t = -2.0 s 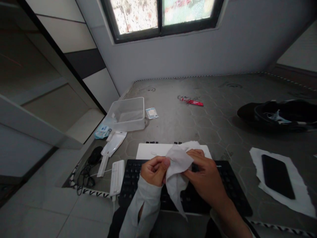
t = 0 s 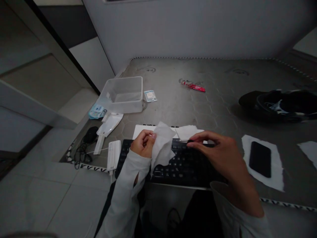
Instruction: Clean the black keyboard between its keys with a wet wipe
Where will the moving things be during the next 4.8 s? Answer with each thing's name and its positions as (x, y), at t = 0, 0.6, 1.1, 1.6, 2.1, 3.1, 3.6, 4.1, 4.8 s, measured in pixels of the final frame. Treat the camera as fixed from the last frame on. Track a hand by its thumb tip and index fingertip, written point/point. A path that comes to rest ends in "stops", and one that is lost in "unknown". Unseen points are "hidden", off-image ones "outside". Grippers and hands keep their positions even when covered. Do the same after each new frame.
left hand: (157, 135)/(155, 136) (155, 138)/(155, 140) (155, 138)/(155, 140) (155, 139)/(155, 140) (155, 139)/(155, 140) (155, 139)/(156, 140) (156, 141)/(157, 142) stops
right hand: (188, 143)/(189, 142) (179, 166)/(179, 168) (179, 168)/(178, 171) (179, 168)/(179, 170) (179, 168)/(179, 169) (178, 167)/(181, 167) (178, 168)/(180, 168) stops

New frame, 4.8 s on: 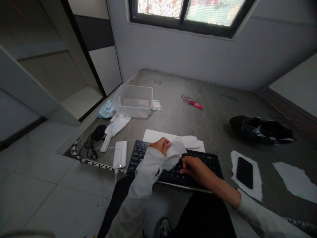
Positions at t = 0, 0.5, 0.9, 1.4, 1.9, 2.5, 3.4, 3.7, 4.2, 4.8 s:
white wet wipe: (174, 153) (171, 152) (167, 151) (162, 148) (163, 147) (163, 147) (166, 141) (182, 144) (186, 141) (187, 151)
black keycap: hidden hidden hidden hidden (187, 136) (188, 135) (199, 123) (192, 144) hidden hidden
left hand: (168, 144)/(169, 145) (166, 142)/(166, 144) (161, 141)/(161, 142) (156, 137)/(156, 139) (156, 136)/(155, 138) (156, 136)/(156, 139) (163, 132)/(160, 134) (180, 139)/(172, 137) (182, 144)/(179, 140) (186, 143)/(179, 141)
right hand: (182, 171)/(185, 171) (187, 160)/(194, 160) (183, 168)/(187, 168) (192, 136)/(192, 134) (189, 141)/(193, 147) (188, 132)/(186, 135) (200, 125)/(200, 125) (198, 146)/(195, 145) (190, 146)/(189, 141) (190, 146)/(186, 143)

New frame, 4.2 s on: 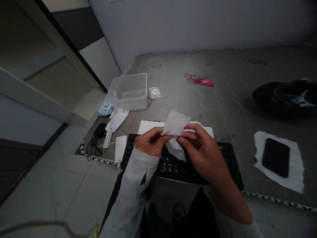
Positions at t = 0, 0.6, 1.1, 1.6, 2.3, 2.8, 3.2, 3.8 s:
white wet wipe: (175, 131) (176, 143) (176, 143) (178, 145) (176, 142) (181, 144) (177, 141) (177, 138)
left hand: (170, 135)/(169, 130) (171, 133)/(168, 131) (173, 135)/(170, 134) (180, 142)/(169, 137) (176, 137)/(169, 136) (177, 137)/(171, 134) (171, 132)/(166, 133) (171, 131)/(167, 132)
right hand: (179, 137)/(178, 130) (179, 137)/(174, 132) (177, 139)/(171, 136) (176, 143)/(172, 139) (175, 138)/(173, 134) (177, 137)/(174, 135) (185, 132)/(174, 133) (184, 132)/(178, 133)

